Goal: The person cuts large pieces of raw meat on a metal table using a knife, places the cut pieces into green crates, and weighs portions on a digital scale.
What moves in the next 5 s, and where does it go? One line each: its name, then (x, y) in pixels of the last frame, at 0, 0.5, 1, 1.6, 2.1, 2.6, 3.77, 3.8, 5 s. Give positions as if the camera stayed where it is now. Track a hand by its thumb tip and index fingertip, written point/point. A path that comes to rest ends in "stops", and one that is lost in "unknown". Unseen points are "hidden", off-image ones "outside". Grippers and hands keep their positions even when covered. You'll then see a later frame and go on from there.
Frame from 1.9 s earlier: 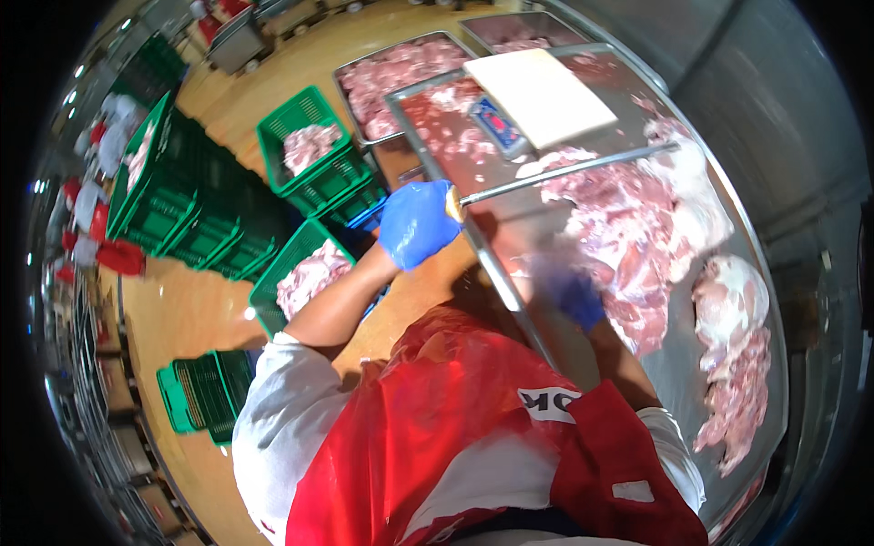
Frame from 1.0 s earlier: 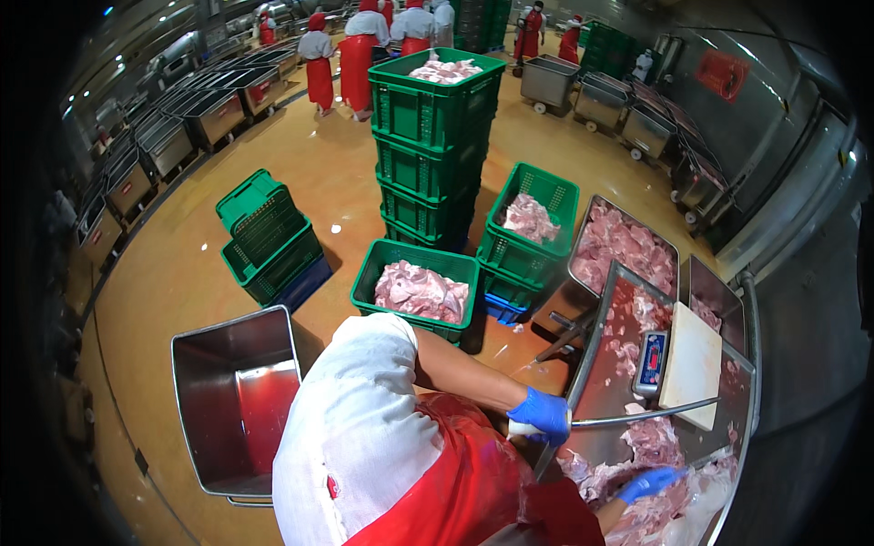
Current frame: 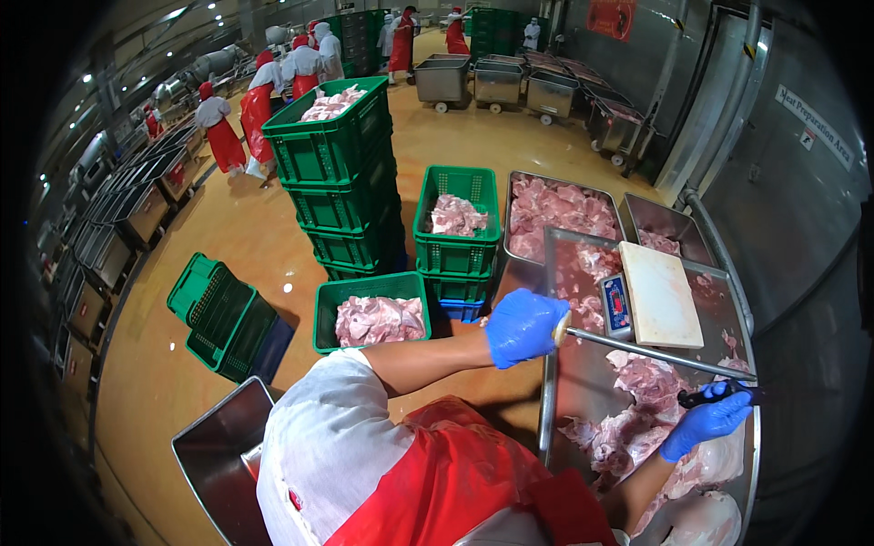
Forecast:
honing steel with cream handle: (639, 351) (647, 359) (609, 390) (593, 366) (631, 321) (586, 373) (571, 278) (578, 276) (601, 292)
black-handled knife: (724, 393) hidden hidden (708, 427) hidden hidden (583, 541) outside (633, 496)
large slab of raw meat: (642, 426) (642, 426) (642, 426) (642, 426) (642, 426) (642, 426) (642, 426) (642, 426) (653, 451)
left hand: (556, 332)/(554, 322) (559, 334)/(555, 325) (542, 431)/(530, 430) (525, 358)/(518, 350) (554, 315)/(551, 304) (502, 415)/(502, 411) (545, 292)/(542, 286) (549, 288)/(549, 283) (617, 402)/(643, 387)
right hand: (733, 394)/(719, 391) (668, 396)/(661, 400) (589, 416)/(595, 402) (679, 430)/(676, 425) (626, 416)/(629, 414) (627, 428)/(645, 417) (558, 543)/(543, 545) outside (626, 509)/(619, 516)

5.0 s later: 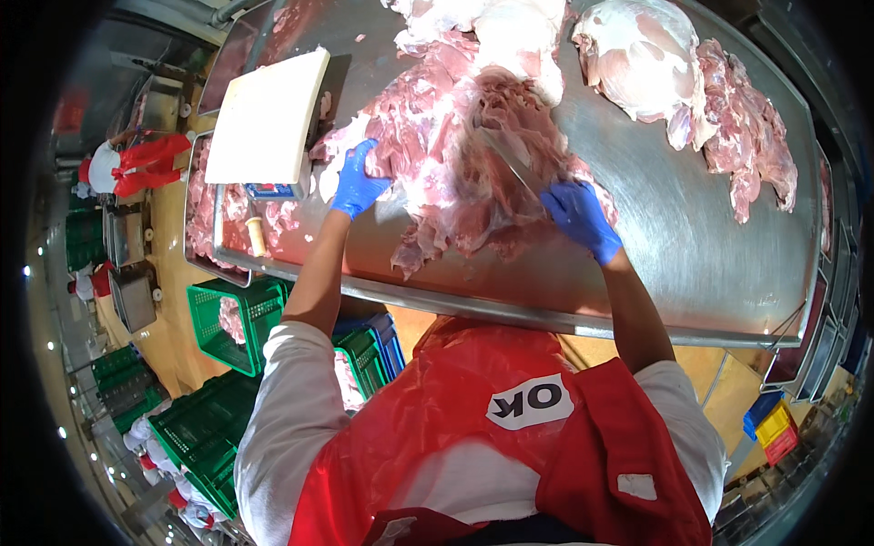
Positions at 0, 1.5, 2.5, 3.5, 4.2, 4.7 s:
black-handled knife: (530, 182) (572, 215) (533, 192) (553, 364) (580, 255) (649, 295)
large slab of raw meat: (457, 157) (580, 187) (548, 191) stops
ragged cut of raw meat: hidden hidden (502, 253) (435, 301) (239, 227) hidden
left hand: (389, 180)/(372, 143) (539, 209)/(518, 204) (503, 224)/(502, 215) (418, 279)/(414, 257) (206, 174)/(204, 138) (213, 44)/(220, 23)
right hand: (546, 198)/(556, 205) (593, 245)/(595, 239) (551, 215)/(550, 203) (566, 385)/(567, 376) (574, 285)/(572, 283) (655, 290)/(644, 298)

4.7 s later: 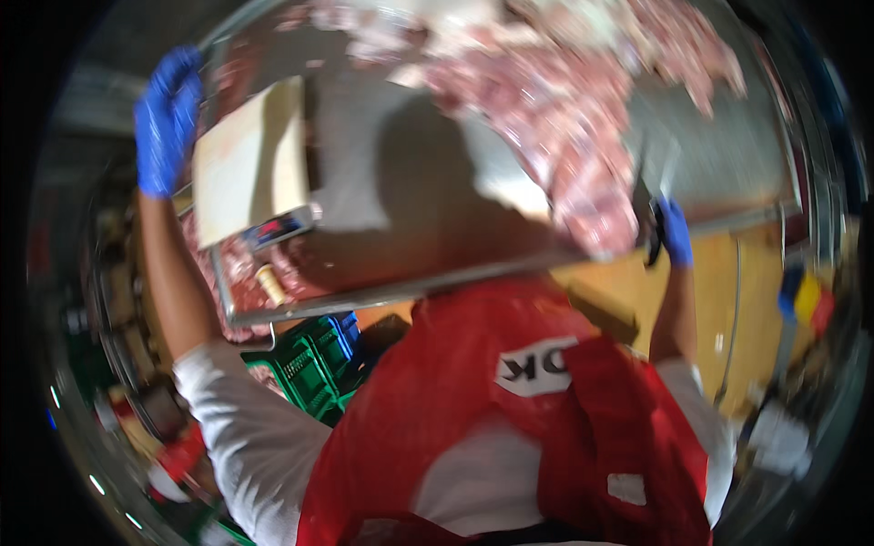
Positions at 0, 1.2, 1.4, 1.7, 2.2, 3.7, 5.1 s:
black-handled knife: (660, 205) (617, 102) (626, 102) (584, 125) (546, 164) (468, 152) (399, 172)
large slab of raw meat: (553, 123) (539, 109) (538, 112) (530, 122) (494, 156) (466, 136) (461, 121)
thick cut of raw meat: hidden hidden hidden hidden hidden (423, 239) (365, 248)
left hand: (191, 76)/(194, 55) (553, 183)/(550, 124) (547, 190)/(549, 138) (490, 139)/(482, 102) (483, 206)/(472, 182) (454, 187)/(416, 162) (406, 223)/(411, 210)
right hand: (663, 198)/(657, 210) (619, 101)/(601, 106) (622, 98)/(615, 103) (581, 126)/(578, 134) (546, 170)/(531, 171) (496, 169)/(491, 160) (431, 186)/(431, 177)

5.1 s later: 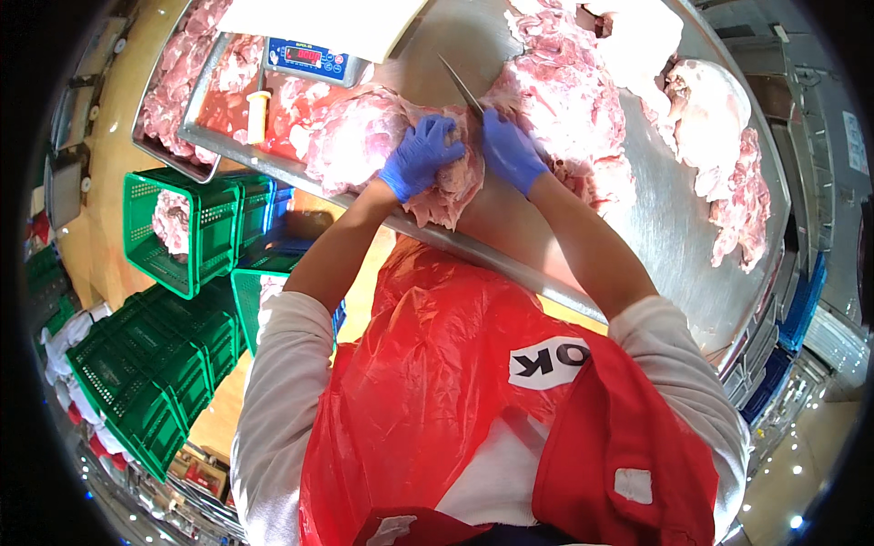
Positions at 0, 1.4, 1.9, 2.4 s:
black-handled knife: (472, 104) (505, 201) (461, 103) (371, 41)
thick cut of raw meat: (389, 147) (455, 164) (392, 31) outside
left hand: (446, 154)/(463, 147) (457, 169)/(451, 113) outside outside
right hand: (491, 140)/(495, 131) (515, 173)/(507, 164) (493, 59)/(474, 52) (388, 49)/(376, 44)

